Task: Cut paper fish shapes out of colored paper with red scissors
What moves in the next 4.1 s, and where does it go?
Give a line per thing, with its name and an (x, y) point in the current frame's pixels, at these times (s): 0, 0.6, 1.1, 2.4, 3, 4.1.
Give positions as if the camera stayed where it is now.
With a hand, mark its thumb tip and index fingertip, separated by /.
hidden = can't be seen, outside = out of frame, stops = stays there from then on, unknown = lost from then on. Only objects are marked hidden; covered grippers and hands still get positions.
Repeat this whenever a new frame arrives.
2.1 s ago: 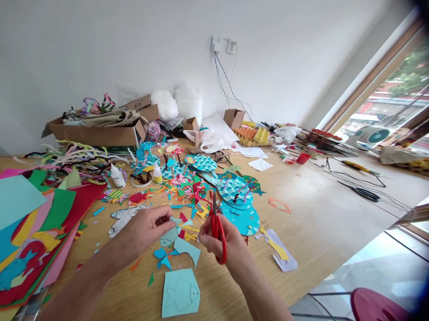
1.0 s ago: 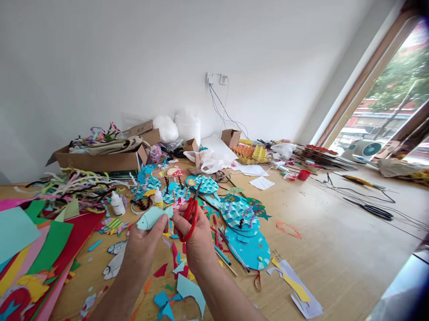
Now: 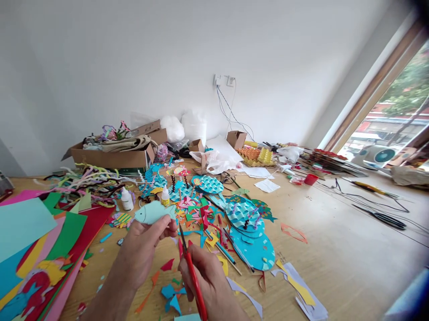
red-handled scissors: (190, 267) (192, 266) (193, 265) (195, 266) (197, 269) (200, 269)
light blue paper fish cutout: (154, 213) (161, 217) (163, 218) (167, 217) (168, 218) (170, 228)
left hand: (174, 216)/(171, 220) (181, 219)/(178, 221) (183, 221)/(180, 223) (186, 222)/(186, 227) (187, 225)/(187, 227) (177, 217)/(179, 220)
right hand: (181, 258)/(187, 279) (179, 251)/(188, 277) (180, 252)/(184, 277) (181, 255)/(190, 280) (185, 258)/(194, 284) (190, 262)/(203, 283)

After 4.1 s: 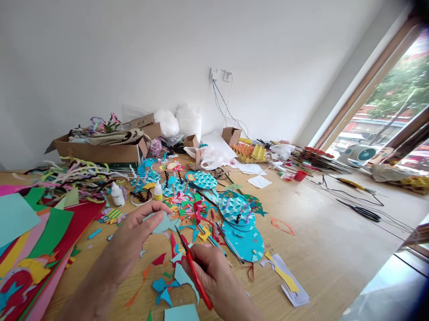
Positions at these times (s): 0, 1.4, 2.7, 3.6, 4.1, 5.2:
red-handled scissors: (191, 262) (198, 266) (197, 269) (198, 270) (199, 274) (200, 275)
light blue paper fish cutout: (161, 223) (174, 248) (176, 249) (176, 252) (174, 255) (179, 255)
left hand: (168, 212)/(170, 215) (185, 228)/(179, 237) (185, 228)/(181, 236) (187, 233)/(181, 241) (188, 236)/(180, 246) (194, 234)/(185, 243)
right hand: (181, 256)/(193, 276) (188, 257)/(189, 280) (186, 255)/(186, 280) (185, 257)/(189, 283) (185, 262)/(193, 288) (186, 261)/(195, 285)

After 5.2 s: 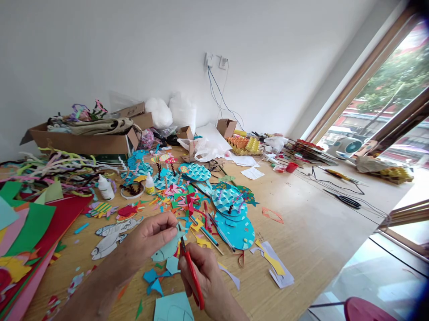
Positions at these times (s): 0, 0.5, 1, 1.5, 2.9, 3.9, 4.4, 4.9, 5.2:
red-handled scissors: (190, 266) (188, 268) (190, 268) (190, 268) (202, 233) (203, 224) (210, 218) (195, 218) (196, 203)
light blue paper fish cutout: (168, 248) (163, 251) (161, 252) (162, 251) (165, 246) (175, 219) (171, 217) (169, 220) (167, 221)
left hand: (183, 226)/(174, 236) (176, 230)/(170, 238) (174, 233)/(171, 241) (177, 233)/(172, 240) (177, 228)/(170, 238) (180, 219)/(176, 218) (175, 217)/(168, 219) (168, 211)/(168, 222) (175, 225)/(171, 227)
right hand: (176, 253)/(185, 275) (176, 261)/(188, 280) (176, 263)/(185, 284) (175, 260)/(186, 283) (182, 240)/(189, 234) (186, 225)/(193, 221) (192, 219)/(198, 217) (172, 227)/(182, 218) (173, 215)/(184, 207)

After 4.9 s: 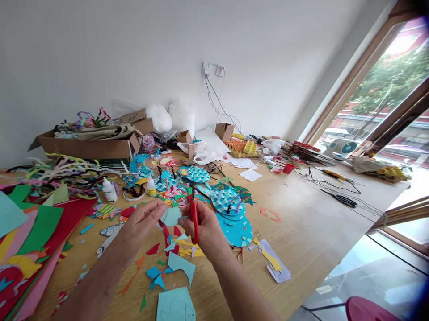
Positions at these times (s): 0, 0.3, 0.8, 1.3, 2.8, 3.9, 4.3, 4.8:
red-handled scissors: (194, 214) (195, 200) (197, 209) (193, 211) (180, 249) (187, 252) (188, 254) (190, 254)
light blue paper fish cutout: (171, 216) (169, 216) (162, 209) (165, 211) (158, 215) (162, 221) (162, 222) (164, 224)
left hand: (170, 208)/(170, 218) (176, 220)/(173, 222) (171, 211)/(169, 207) (176, 212)/(173, 212) (167, 210)/(166, 219) (173, 217)/(175, 226) (174, 220)/(179, 226) (173, 222)/(180, 229)
right hand: (174, 222)/(183, 215) (175, 211)/(184, 204) (176, 212)/(184, 208) (173, 215)/(180, 210) (167, 238)/(180, 258) (175, 250)/(183, 267) (177, 249)/(189, 270) (180, 251)/(190, 272)

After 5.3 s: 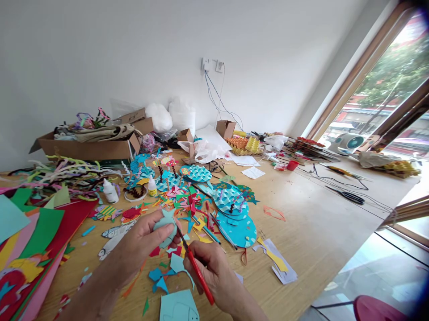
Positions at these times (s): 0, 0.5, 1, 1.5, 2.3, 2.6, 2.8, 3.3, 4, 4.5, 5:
red-handled scissors: (191, 258) (193, 260) (194, 260) (195, 260) (197, 259) (197, 259) (197, 259) (201, 252) (196, 253) (193, 258) (207, 251)
light blue paper fish cutout: (165, 228) (169, 229) (171, 229) (173, 230) (174, 232) (175, 232) (175, 232) (175, 228) (43, 229) (15, 267) outside
left hand: (177, 224)/(182, 232) (181, 223)/(182, 230) (182, 225)/(188, 227) (184, 226)/(187, 233) (184, 227)/(188, 231) (185, 225)/(186, 233) (185, 226)/(186, 236) (184, 225)/(183, 232) (42, 234)/(51, 232) unknown
right hand: (181, 254)/(193, 277) (182, 252)/(190, 276) (183, 251)/(192, 275) (184, 250)/(193, 274) (185, 252)/(195, 275) (187, 251)/(194, 275) (187, 253)/(194, 275) (189, 244)/(194, 265) (189, 248)/(194, 264) (185, 252)/(193, 268) (193, 258)/(201, 256)

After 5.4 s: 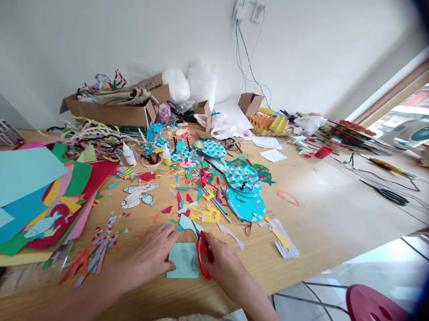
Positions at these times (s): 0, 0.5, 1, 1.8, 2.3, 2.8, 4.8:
red-handled scissors: (202, 250) (204, 250) (204, 236) (203, 162) (184, 162) (190, 164) (191, 209)
light blue paper square with fish drawing: (183, 260) (186, 258) (184, 241) (171, 170) (155, 166) (156, 163) (160, 173)
left hand: (168, 265)/(181, 240) (169, 260)/(182, 253) (180, 236)/(179, 242) (178, 168)/(175, 166) (167, 163)/(170, 163) (169, 162)/(170, 161) (175, 171)/(176, 169)
right hand: (207, 259)/(203, 252) (204, 263)/(201, 250) (200, 248)/(204, 240) (181, 169)/(193, 163) (166, 168)/(176, 162) (171, 167)/(180, 163) (181, 203)/(183, 217)

